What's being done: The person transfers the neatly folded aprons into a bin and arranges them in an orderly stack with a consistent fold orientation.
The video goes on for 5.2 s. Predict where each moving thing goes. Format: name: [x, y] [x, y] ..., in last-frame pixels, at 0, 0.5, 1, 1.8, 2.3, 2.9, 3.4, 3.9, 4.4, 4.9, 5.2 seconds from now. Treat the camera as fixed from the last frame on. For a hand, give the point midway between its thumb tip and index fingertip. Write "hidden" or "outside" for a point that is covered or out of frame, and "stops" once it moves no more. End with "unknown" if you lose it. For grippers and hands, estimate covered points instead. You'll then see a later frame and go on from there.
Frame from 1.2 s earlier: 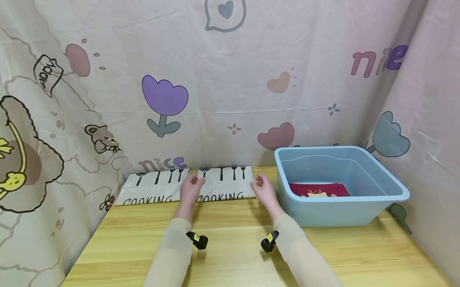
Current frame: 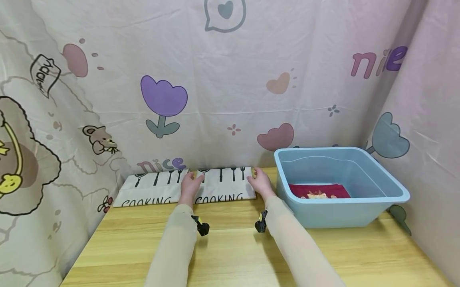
folded white apron with cooking print: [225, 184] [225, 184] [226, 190] [226, 191] [224, 191] [220, 188] [215, 183] [211, 178] [208, 174] [210, 168] [216, 166]
left hand: [192, 175] [193, 179] [191, 185] [190, 188] [189, 188] [183, 185] [177, 178] [170, 173] [167, 166] [166, 160] [171, 158]
right hand: [247, 173] [248, 177] [248, 184] [247, 184] [246, 183] [243, 178] [241, 173] [239, 167] [239, 161] [244, 155] [251, 154]

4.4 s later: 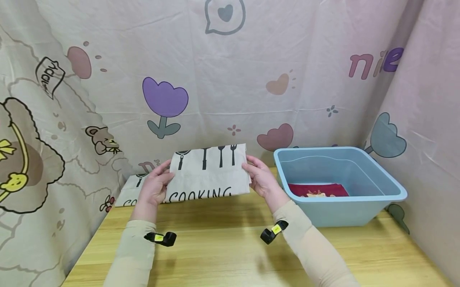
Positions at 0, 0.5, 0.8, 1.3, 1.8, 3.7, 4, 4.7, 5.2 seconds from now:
folded white apron with cooking print: [208, 173] [211, 167] [217, 165] [232, 163] [248, 158] [327, 155] [331, 159] [335, 165] [338, 171]
left hand: [168, 166] [168, 159] [172, 157] [183, 153] [197, 149] [273, 149] [282, 153] [287, 159] [287, 163]
right hand: [239, 161] [243, 155] [250, 153] [267, 150] [283, 146] [357, 146] unknown

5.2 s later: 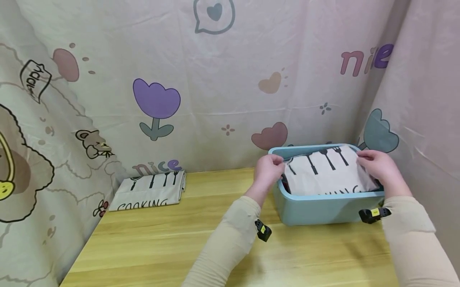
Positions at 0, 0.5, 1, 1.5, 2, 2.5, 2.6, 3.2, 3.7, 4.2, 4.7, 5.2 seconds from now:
folded white apron with cooking print: [328, 171] [316, 186] stops
left hand: [281, 162] [277, 160] [267, 164] [257, 172] [239, 178] [223, 182] [219, 183] [192, 187] [177, 190] [168, 192] [164, 200] [168, 204]
right hand: [357, 156] [349, 156] [323, 158] [303, 162] [282, 168] [264, 175] [262, 177] [245, 188] [233, 193] [227, 194] [223, 193] [221, 189]

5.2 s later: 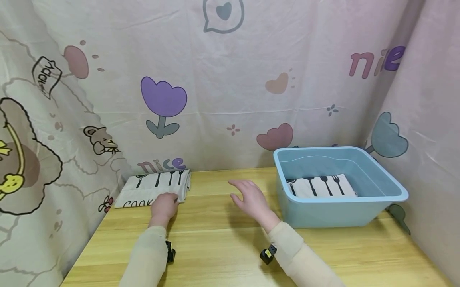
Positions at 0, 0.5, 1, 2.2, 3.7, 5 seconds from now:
folded white apron with cooking print: [154, 189] [165, 193] [180, 197] [213, 206] stops
left hand: [172, 202] [184, 209] [198, 212] [232, 227] [176, 193] [172, 202]
right hand: [225, 189] [227, 188] [230, 188] [248, 187] [248, 190] [242, 197]

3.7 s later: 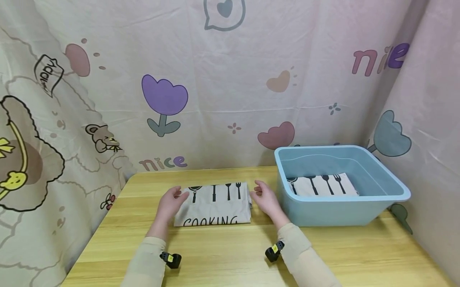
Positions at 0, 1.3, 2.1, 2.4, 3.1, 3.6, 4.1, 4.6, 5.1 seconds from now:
folded white apron with cooking print: [214, 204] [214, 204] [215, 204] [217, 205] [215, 198] [211, 191] [210, 184] [223, 174] [249, 168]
left hand: [177, 191] [173, 200] [178, 202] [178, 201] [174, 194] [167, 185] [163, 180] [173, 168] [197, 160]
right hand: [249, 188] [243, 195] [243, 196] [243, 196] [243, 187] [242, 179] [245, 169] [262, 157] [291, 152]

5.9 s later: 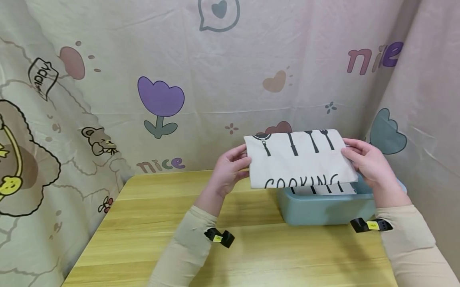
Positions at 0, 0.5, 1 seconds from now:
folded white apron with cooking print: [299, 159] [318, 158] [327, 163]
left hand: [247, 151] [270, 152] [279, 156]
right hand: [340, 145] [356, 145] [362, 149]

